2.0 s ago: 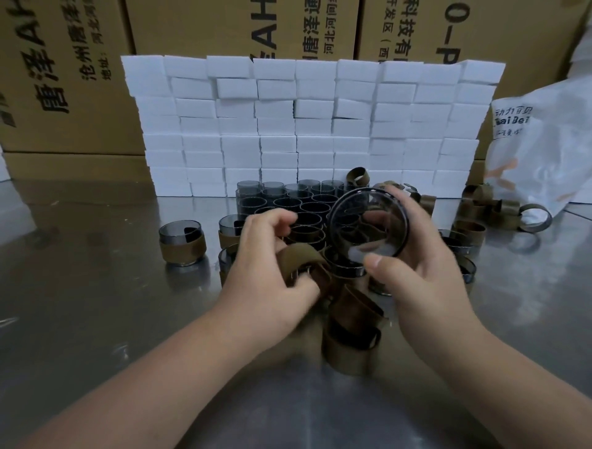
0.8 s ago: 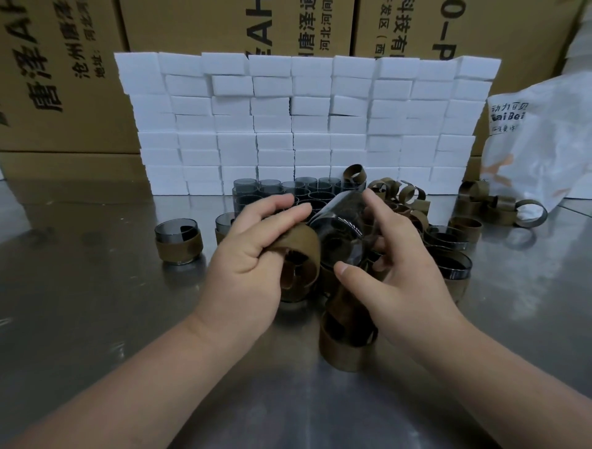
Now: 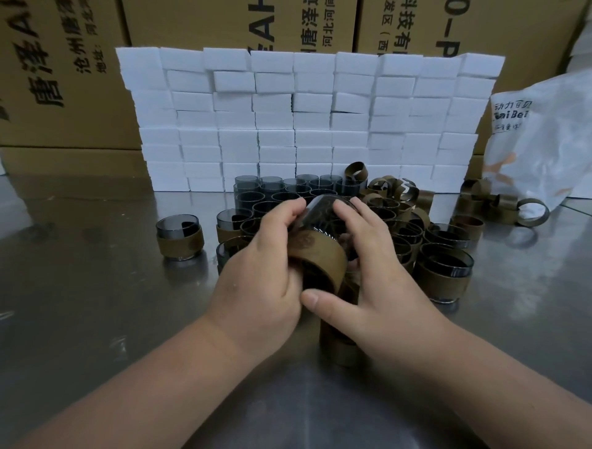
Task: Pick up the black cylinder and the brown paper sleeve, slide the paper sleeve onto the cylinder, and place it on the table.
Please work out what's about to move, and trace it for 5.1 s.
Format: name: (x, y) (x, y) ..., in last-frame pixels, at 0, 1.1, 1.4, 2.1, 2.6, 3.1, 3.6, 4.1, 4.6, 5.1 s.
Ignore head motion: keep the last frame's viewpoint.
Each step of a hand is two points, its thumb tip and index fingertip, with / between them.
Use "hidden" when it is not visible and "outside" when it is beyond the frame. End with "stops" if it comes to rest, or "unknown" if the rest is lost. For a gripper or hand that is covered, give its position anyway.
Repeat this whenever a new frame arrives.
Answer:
smoky black glass cylinder: (322, 227) (330, 227) (332, 227) (335, 227) (336, 231) (335, 227) (334, 221) (335, 226) (321, 261) (324, 262)
brown paper sleeve: (317, 257) (328, 248) (329, 243) (334, 230) (336, 229) (335, 224) (334, 219) (335, 223) (321, 248) (326, 263)
left hand: (294, 262)/(309, 197) (308, 238)/(307, 191) (305, 235)/(306, 193) (308, 221)/(315, 211) (309, 228)/(316, 219) (298, 218)/(318, 209) (300, 211)/(329, 219) (303, 221)/(332, 222) (319, 226)/(329, 228) (308, 239)/(315, 250)
right hand: (299, 311)/(318, 196) (307, 293)/(351, 184) (313, 292)/(352, 184) (335, 275)/(343, 203) (336, 268)/(343, 204) (338, 251)/(360, 190) (366, 223)/(340, 211) (367, 226)/(339, 219) (346, 274)/(321, 222) (338, 257)/(317, 230)

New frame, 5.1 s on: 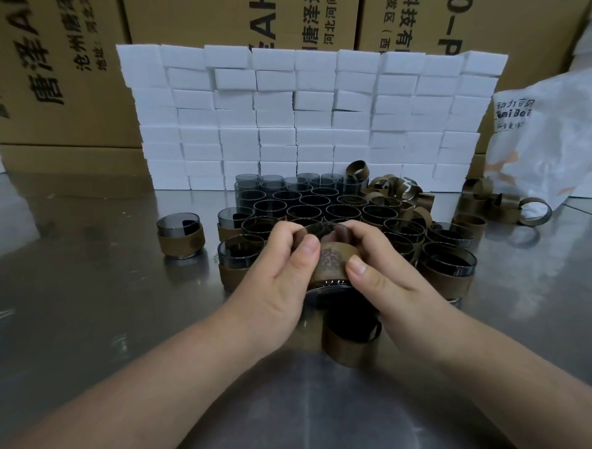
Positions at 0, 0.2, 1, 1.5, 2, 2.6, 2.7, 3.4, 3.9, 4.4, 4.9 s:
smoky black glass cylinder: (327, 260) (328, 261) (328, 266) (308, 251) (212, 204) (222, 200) (253, 212) (278, 203) stops
brown paper sleeve: (328, 261) (330, 261) (330, 261) (311, 255) (227, 210) (229, 210) (259, 223) (280, 212) stops
brown paper sleeve: (352, 309) (352, 309) (352, 309) (352, 309) (352, 309) (352, 309) (352, 309) (352, 309) (352, 309) (333, 299) (351, 254)
left hand: (311, 237)/(318, 249) (312, 238)/(317, 254) (312, 237)/(318, 260) (297, 253)/(299, 244) (219, 208)/(218, 207) (233, 211)/(237, 206) (263, 222)/(260, 211) (270, 233)/(269, 215) (290, 248)/(299, 247) (302, 265)/(305, 238) (345, 307)/(342, 226)

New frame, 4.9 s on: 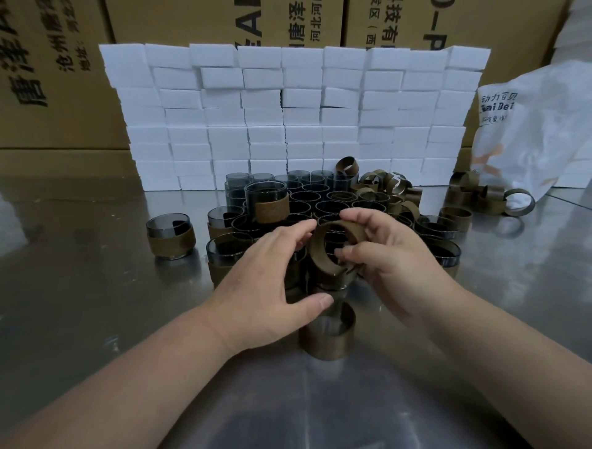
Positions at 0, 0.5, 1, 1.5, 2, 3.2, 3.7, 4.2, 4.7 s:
smoky black glass cylinder: hidden hidden hidden hidden hidden (339, 161) (367, 224) (343, 233) (317, 232)
brown paper sleeve: (335, 248) (314, 246) (312, 249) (310, 251) (310, 250) (309, 249) (301, 230) (316, 237) (311, 236)
left hand: (333, 301)/(328, 222) (326, 278)/(310, 214) (325, 278)/(308, 214) (323, 275)/(306, 220) (327, 275)/(309, 221) (323, 273)/(305, 218) (321, 256)/(293, 196) (334, 265)/(307, 199) (331, 266)/(306, 185)
right hand: (333, 250)/(331, 214) (363, 205)/(345, 206) (399, 220)/(399, 216) (366, 200)/(355, 193) (321, 194)/(310, 186) (363, 160)/(348, 162) (389, 195)/(374, 209) (379, 190)/(348, 202) (310, 258)/(329, 177)

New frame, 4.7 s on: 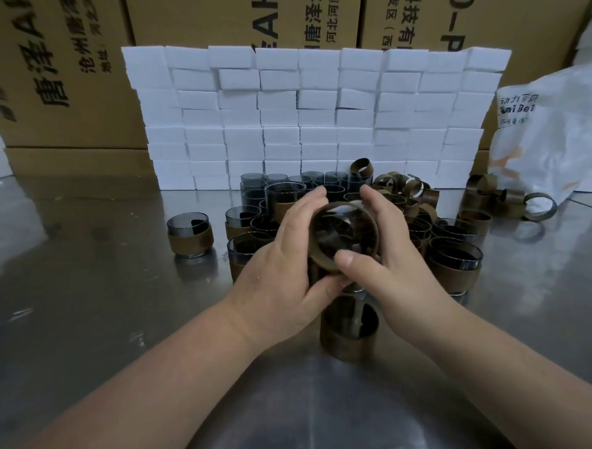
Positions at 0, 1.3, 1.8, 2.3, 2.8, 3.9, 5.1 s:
smoky black glass cylinder: (344, 233) (339, 231) (337, 230) (335, 230) (328, 225) (331, 229) (311, 267)
brown paper sleeve: (341, 237) (337, 235) (336, 235) (335, 233) (328, 225) (331, 228) (311, 275)
left hand: (358, 267)/(332, 187) (299, 218)/(313, 195) (299, 214)/(311, 190) (298, 210)/(308, 190) (297, 198)/(324, 207) (301, 210)/(333, 218) (266, 202)/(288, 244)
right hand: (340, 259)/(355, 179) (331, 271)/(352, 186) (340, 271)/(356, 190) (338, 263)/(353, 194) (330, 258)/(354, 188) (363, 223)/(336, 229) (317, 291)/(314, 253)

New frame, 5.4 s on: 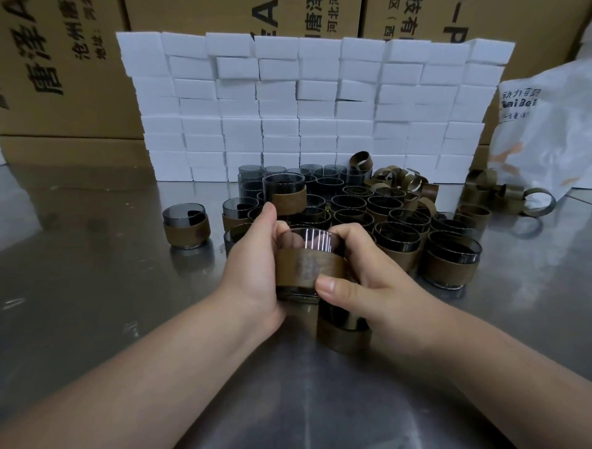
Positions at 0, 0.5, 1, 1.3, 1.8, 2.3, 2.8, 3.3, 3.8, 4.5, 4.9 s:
smoky black glass cylinder: (285, 193) (285, 193) (285, 193) (285, 193) (285, 193) (285, 193) (289, 191) (237, 160) (228, 188) (212, 201) (212, 201)
brown paper sleeve: (288, 203) (288, 203) (288, 203) (288, 203) (288, 203) (288, 203) (294, 200) (248, 171) (233, 188) (213, 209) (213, 209)
smoky black glass cylinder: (310, 265) (308, 270) (300, 263) (298, 257) (195, 204) (218, 232) stops
brown paper sleeve: (310, 268) (308, 269) (300, 263) (302, 261) (197, 200) (204, 215) (211, 229) (218, 243) stops
brown paper sleeve: (344, 330) (344, 330) (344, 330) (344, 330) (344, 330) (344, 330) (344, 330) (344, 330) (344, 330) (367, 294) (358, 286)
left hand: (273, 202)/(284, 243) (261, 197)/(284, 253) (243, 187)/(284, 247) (285, 216)/(279, 238) (164, 200)/(160, 207) (230, 211)/(240, 215) (274, 204)/(268, 172) (238, 164)/(240, 170) (233, 169)/(238, 187) (369, 303)/(380, 256) (370, 297)/(384, 254)
right hand: (312, 288)/(309, 248) (311, 282)/(306, 256) (308, 278)/(300, 238) (308, 273)/(304, 213) (310, 275)/(297, 253) (309, 280)/(296, 263) (306, 279)/(295, 262) (304, 281)/(293, 265) (304, 278)/(293, 268) (375, 213)/(364, 224) (348, 185)/(340, 182)

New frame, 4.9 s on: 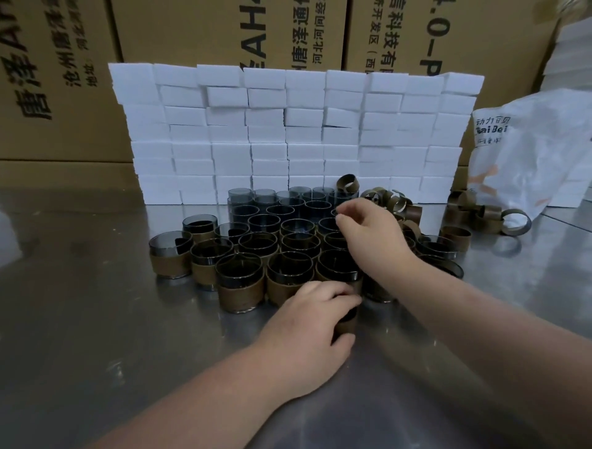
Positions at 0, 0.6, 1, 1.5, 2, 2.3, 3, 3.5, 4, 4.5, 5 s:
smoky black glass cylinder: hidden hidden (304, 203) (379, 204) (365, 243) (342, 251) (346, 257) (344, 250) (336, 254) (336, 256) (331, 256)
brown paper sleeve: (345, 317) (347, 312) (344, 307) (340, 286) (320, 276) (322, 281) (331, 291) (346, 272) (327, 278) (329, 269) (326, 265)
left hand: (359, 324)/(371, 280) (356, 322)/(363, 300) (353, 316)/(359, 302) (344, 288)/(341, 285) (318, 273)/(319, 255) (303, 264)/(325, 242) (311, 288)/(326, 229) (355, 306)/(323, 222) (302, 287)/(309, 222) (311, 262)/(312, 231) (312, 255)/(321, 238)
right hand: (335, 212)/(327, 209) (318, 212)/(317, 209) (317, 193)/(316, 200) (399, 192)/(390, 200) (365, 250)/(391, 200) (356, 260)/(350, 220) (321, 302)/(343, 229) (349, 257)/(353, 214) (313, 314)/(347, 213) (325, 307)/(342, 235) (327, 296)/(343, 219)

